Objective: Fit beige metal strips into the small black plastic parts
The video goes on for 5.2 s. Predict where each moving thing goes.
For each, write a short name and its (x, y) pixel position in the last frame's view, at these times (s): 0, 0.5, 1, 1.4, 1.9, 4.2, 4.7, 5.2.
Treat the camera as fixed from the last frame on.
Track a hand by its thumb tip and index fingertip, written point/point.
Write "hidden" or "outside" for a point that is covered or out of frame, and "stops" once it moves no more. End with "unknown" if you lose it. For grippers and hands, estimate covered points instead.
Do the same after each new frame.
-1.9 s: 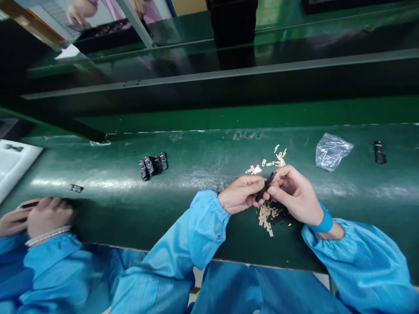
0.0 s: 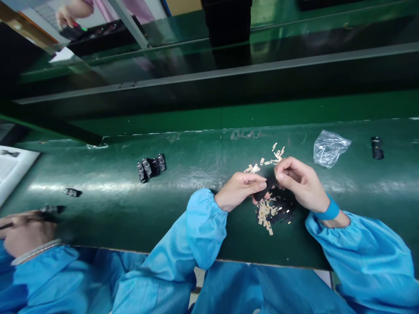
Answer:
small black plastic part: (266, 185) (265, 188) (271, 192) (283, 187) (268, 183) (305, 101) stops
small black plastic part: hidden hidden hidden hidden hidden hidden (164, 174) (244, 180)
left hand: (271, 185)/(270, 189) (270, 185)/(273, 188) (271, 190)/(269, 197) (268, 189)/(269, 198) (264, 181)/(279, 192) (155, 172)/(150, 166) (166, 182)/(164, 174) (238, 176)/(239, 174)
right hand: (275, 175)/(278, 177) (279, 178)/(276, 181) (271, 178)/(276, 189) (275, 182)/(267, 176) (276, 174)/(269, 176) (281, 164)/(279, 163) (279, 161)/(276, 163) (269, 178)/(269, 179)

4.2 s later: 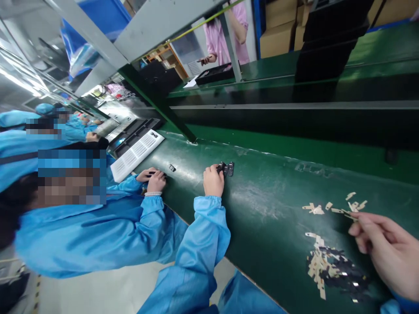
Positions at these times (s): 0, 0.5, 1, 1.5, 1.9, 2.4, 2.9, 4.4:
small black plastic part: hidden (228, 178) (303, 216) (309, 215) (306, 214) (284, 206) (289, 198) (289, 198)
small black plastic part: hidden hidden (304, 218) (310, 216) (307, 216) (285, 208) (291, 198) (291, 198)
small black plastic part: hidden hidden (304, 219) (310, 216) (307, 216) (285, 208) (291, 198) (291, 198)
thin beige and black strip: hidden hidden hidden hidden hidden (335, 237) (331, 222) (327, 220)
left hand: (220, 173)/(218, 167) (226, 184)/(226, 177) (294, 208)/(294, 205) (299, 209)/(300, 207) (300, 217)/(302, 211) (277, 217)/(275, 208) (323, 217)/(319, 215) (316, 216)/(321, 219)
right hand: (358, 218)/(353, 216) (355, 214)/(350, 214) (334, 226)/(333, 228) (328, 246)/(334, 250) (329, 244)/(330, 246) (336, 235)/(339, 239) (343, 227)/(334, 227) (337, 226)/(335, 229)

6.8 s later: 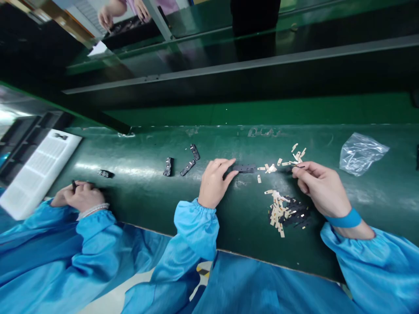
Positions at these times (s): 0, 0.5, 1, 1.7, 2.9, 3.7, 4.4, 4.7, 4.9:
small black plastic part: (240, 168) (261, 171) (285, 169) (286, 170) (286, 169) (287, 169) (283, 172) (280, 173) (280, 174)
thin beige and black strip: (288, 164) (286, 167) (294, 170) (291, 173) (291, 173) (292, 172) (288, 173) hidden hidden
left hand: (235, 171)/(236, 161) (254, 170)/(249, 169) (280, 175)/(280, 169) (279, 176)/(284, 170) (279, 176)/(283, 169) (281, 177)/(284, 170) (281, 177)/(281, 168) (280, 178)/(280, 173) (281, 181)/(277, 177)
right hand: (292, 168)/(295, 173) (290, 169)/(293, 173) (288, 172)/(296, 174) (287, 175)/(295, 177) (287, 176)/(295, 177) (288, 174)/(294, 176) (290, 172)/(288, 167) (288, 176)/(287, 170) (288, 176)/(287, 177)

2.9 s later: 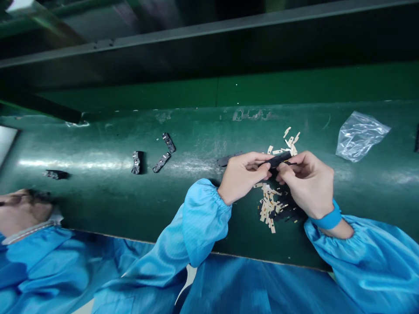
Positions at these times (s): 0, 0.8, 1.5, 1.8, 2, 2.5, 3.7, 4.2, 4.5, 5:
small black plastic part: (278, 160) (279, 159) (274, 164) (271, 165) (271, 166) (277, 168) (278, 169) (275, 169) (275, 171) (278, 174)
left hand: (270, 167)/(274, 159) (272, 168)/(275, 159) (271, 168)/(272, 158) (270, 169)/(270, 163) (271, 172)/(268, 168) (280, 178)/(271, 171) (269, 173)/(273, 168) (274, 174)/(271, 168) (276, 175)/(274, 168) (279, 179)/(276, 173)
right hand: (278, 166)/(287, 167) (279, 164)/(286, 166) (282, 162)/(280, 156) (280, 167)/(278, 160) (280, 167)/(279, 169) (282, 169)/(287, 174) (283, 166)/(286, 155) (282, 164)/(287, 168) (283, 163)/(287, 168) (283, 168)/(287, 171)

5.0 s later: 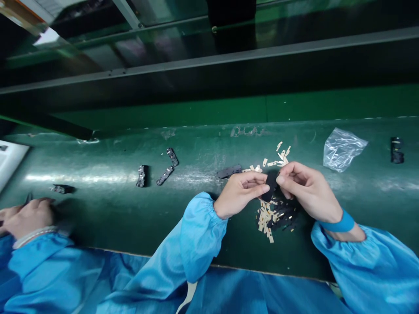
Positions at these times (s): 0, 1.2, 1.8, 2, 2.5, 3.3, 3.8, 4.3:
small black plastic part: (271, 184) (348, 98) stops
thin beige and black strip: hidden hidden hidden (265, 198) (269, 194) (263, 179) (268, 176) (264, 180)
left hand: (274, 189)/(272, 184) (234, 158)/(238, 157) (235, 173)/(235, 165) (260, 190)/(262, 186) (267, 197)/(263, 196) (259, 180)/(265, 179) (252, 175)/(257, 170) (258, 180)/(260, 180)
right hand: (276, 179)/(281, 181) (301, 142)/(301, 146) (271, 202)/(271, 203) (271, 197)/(272, 200) (270, 196)/(274, 196) (263, 182)/(265, 183) (272, 179)/(273, 181) (270, 180)/(269, 180)

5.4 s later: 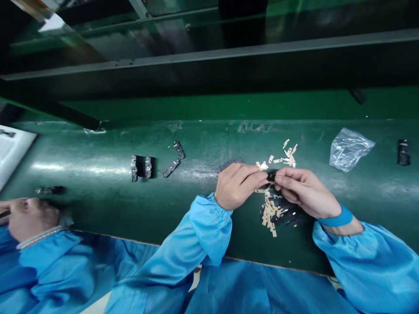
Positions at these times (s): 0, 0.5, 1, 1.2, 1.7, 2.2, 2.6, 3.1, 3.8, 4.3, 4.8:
small black plastic part: (229, 165) (231, 163) (233, 166) (252, 167) (268, 169) stops
thin beige and black strip: (272, 175) (279, 164) (280, 164) (275, 165) (277, 170) stops
left hand: (265, 182)/(266, 176) (235, 165)/(234, 157) (232, 169)/(230, 168) (251, 169)/(247, 171) (267, 176)/(269, 167) (269, 179)/(273, 166) stops
right hand: (275, 176)/(276, 187) (283, 166)/(287, 170) (285, 163)/(288, 167) (285, 165)/(285, 168) (276, 170)/(282, 174) stops

